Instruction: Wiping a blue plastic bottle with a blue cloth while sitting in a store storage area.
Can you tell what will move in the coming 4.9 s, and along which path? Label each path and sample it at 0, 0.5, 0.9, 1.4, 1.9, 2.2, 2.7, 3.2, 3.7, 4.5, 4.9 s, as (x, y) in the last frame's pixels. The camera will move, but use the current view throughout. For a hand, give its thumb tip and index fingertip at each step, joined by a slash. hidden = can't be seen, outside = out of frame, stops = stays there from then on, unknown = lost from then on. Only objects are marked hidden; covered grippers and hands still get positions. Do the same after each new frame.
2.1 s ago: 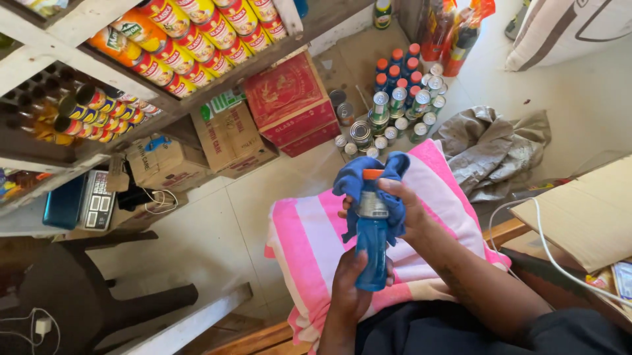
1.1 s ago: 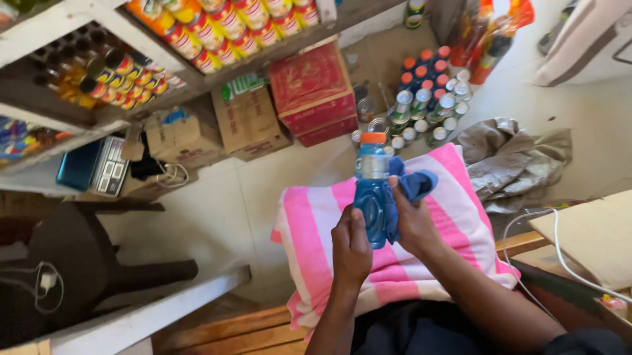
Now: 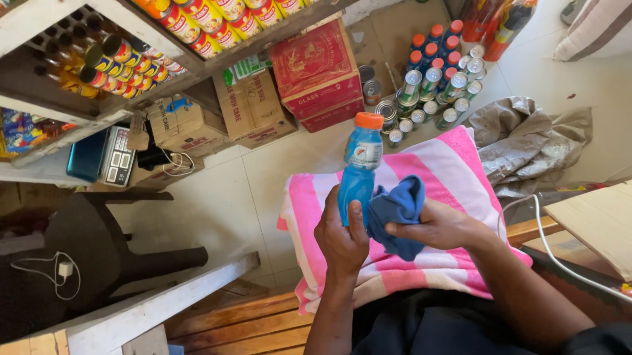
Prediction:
blue sports drink bottle with orange cap: (359, 172) (376, 181) (375, 178) (396, 204) (380, 167) (372, 163) (371, 159) (385, 170) (365, 168) (353, 173) (378, 195)
blue cloth: (398, 213) (408, 214) (402, 196) (415, 195) (404, 201) (394, 190) (391, 193) (414, 151) (395, 192) (387, 198) (407, 165)
left hand: (356, 200)/(346, 182) (369, 216)/(351, 187) (374, 213)/(362, 190) (365, 216)/(387, 222) (369, 203)/(369, 185) (353, 203)/(366, 181) (354, 206)/(362, 174) (360, 192)/(379, 182) (356, 189)/(369, 171) (345, 186)/(351, 167) (367, 198)/(377, 182)
right hand: (390, 228)/(388, 233) (414, 187)/(395, 196) (389, 193)/(387, 220) (410, 207)/(380, 181) (389, 204)/(383, 205) (365, 196)/(365, 195) (367, 206)/(362, 201) (387, 149)/(381, 162) (376, 197)/(377, 175) (367, 200)/(365, 211) (381, 138)/(371, 151)

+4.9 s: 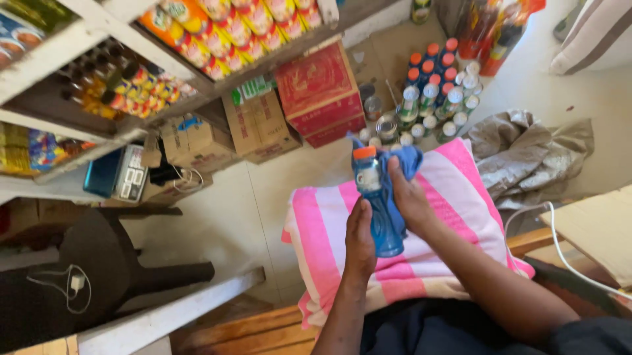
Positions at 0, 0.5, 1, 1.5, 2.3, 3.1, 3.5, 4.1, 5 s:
blue sports drink bottle with orange cap: (376, 202) (357, 204) (354, 213) (360, 140) outside outside outside hidden hidden
blue sports drink bottle with orange cap: (412, 82) (412, 82) (412, 82) (412, 82) (412, 82) (412, 82) (412, 82) (412, 82) (396, 80)
blue cloth: (402, 173) (383, 215) (380, 211) (389, 156) (414, 42) outside outside (409, 52) (434, 77)
left hand: (366, 205)/(375, 190) (381, 225)/(348, 197) (372, 219)/(343, 196) (371, 172)/(351, 143) (390, 79)/(360, 56) (391, 87)/(383, 82) (390, 83)/(383, 79) (343, 88)/(343, 86) (351, 76)/(349, 71)
right hand: (376, 148)/(369, 160) (380, 188)/(373, 200) (371, 208)/(362, 212) (377, 169)/(373, 138) (398, 15)/(403, 7) outside outside (403, 39)/(403, 35) (406, 70)/(406, 68)

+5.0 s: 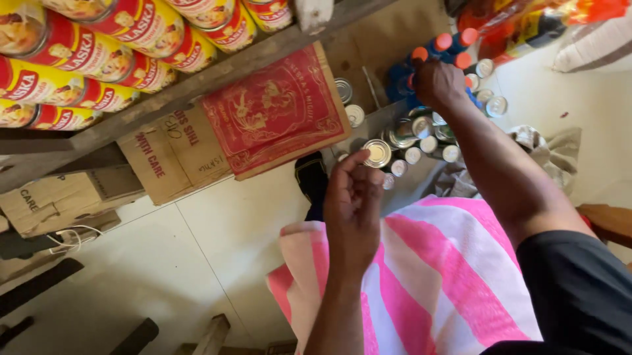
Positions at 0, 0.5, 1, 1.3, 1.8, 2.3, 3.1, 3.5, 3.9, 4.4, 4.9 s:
blue sports drink bottle with orange cap: (403, 85) (410, 71) outside outside (505, 347) outside outside outside outside outside outside
blue cloth: (464, 99) (452, 70) outside outside (569, 330) outside outside outside outside outside (525, 246)
pink and white striped towel: (410, 286) (410, 286) (410, 286) (397, 316) (407, 326) outside outside outside outside outside (395, 306)
left hand: (380, 180)/(370, 154) (380, 182)/(371, 159) (311, 342)/(292, 310) outside outside outside outside outside outside outside outside
right hand: (423, 78)/(423, 73) (424, 82)/(433, 70) outside outside (531, 319)/(539, 279) outside outside outside outside outside (496, 228)/(502, 219)

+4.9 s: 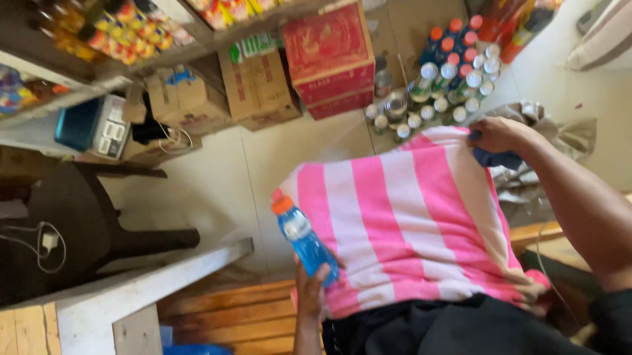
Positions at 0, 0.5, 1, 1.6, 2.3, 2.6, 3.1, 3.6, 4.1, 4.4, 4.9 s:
blue sports drink bottle with orange cap: (304, 240) (317, 258) (279, 252) (270, 266) (350, 182) (352, 186) (340, 182) (316, 223) (345, 209) (378, 190) (383, 189)
blue cloth: (496, 156) (479, 155) (454, 258) (456, 263) (334, 211) (333, 204) (324, 221) (286, 218) (381, 196) (369, 208) (383, 167)
pink and white striped towel: (400, 225) (396, 223) (391, 222) (390, 227) (394, 238) stops
left hand: (325, 267)/(330, 254) (332, 287)/(335, 271) (293, 269)/(297, 267) (289, 286)/(285, 277) (338, 219)/(354, 215) (324, 204)/(359, 202) (321, 216)/(338, 221) (297, 229)/(323, 228) (324, 223)/(353, 223) (361, 202)/(386, 198) (356, 193)/(389, 203)
right hand: (471, 142)/(478, 139) (456, 145)/(469, 142) (422, 275)/(422, 271) (426, 279)/(431, 269) (327, 231)/(321, 212) (335, 230)/(324, 208) (336, 243)/(319, 225) (283, 201)/(283, 194) (382, 192)/(379, 183) (366, 219)/(358, 192) (382, 176)/(380, 156)

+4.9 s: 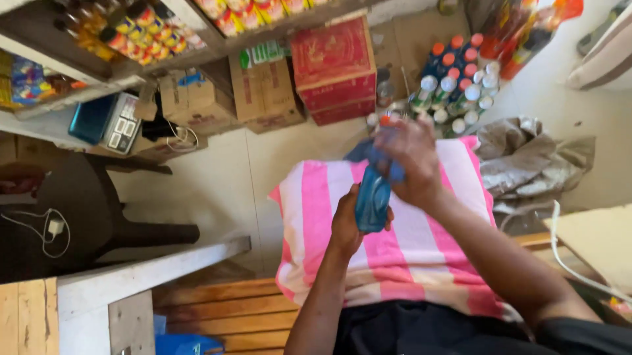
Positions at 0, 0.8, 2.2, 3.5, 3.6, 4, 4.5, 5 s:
blue sports drink bottle with orange cap: (376, 182) (388, 187) (384, 199) (398, 208) (398, 206) (395, 207) (365, 176) (376, 184)
blue cloth: (375, 158) (366, 218) (411, 158) (407, 151) (408, 150) (414, 155) (403, 172) (405, 187)
left hand: (350, 185)/(382, 196) (354, 203)/(379, 204) (360, 231)/(389, 206) (378, 220)/(399, 220) (373, 218)/(403, 221) (379, 215)/(385, 194) (350, 198)/(350, 168) (364, 200)/(361, 167)
right hand: (374, 166)/(372, 147) (375, 227)/(369, 213) (418, 143)/(395, 121) (410, 150)/(406, 142) (410, 150)/(409, 142) (398, 169)/(410, 143) (397, 173)/(402, 160) (397, 169)/(395, 161)

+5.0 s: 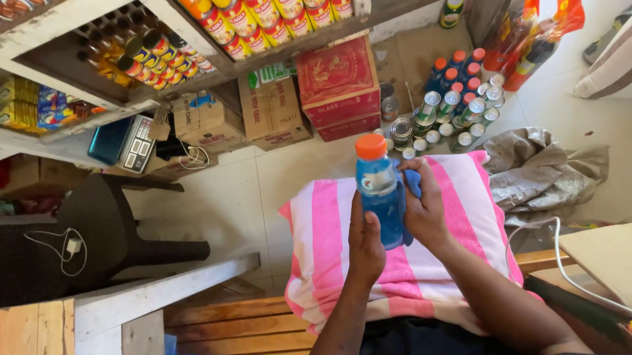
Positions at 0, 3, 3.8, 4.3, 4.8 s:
blue sports drink bottle with orange cap: (380, 193) (381, 194) (348, 227) (362, 222) (363, 231)
blue cloth: (410, 195) (408, 214) (377, 213) (389, 204) (403, 218)
left hand: (369, 210)/(365, 177) (392, 253)/(351, 195) (361, 214)/(352, 224) (358, 213)/(348, 223) (378, 241)/(364, 243)
right hand: (401, 178)/(399, 170) (391, 239)/(387, 188) (386, 203)/(361, 191) (376, 187)/(365, 186) (365, 187)/(363, 200)

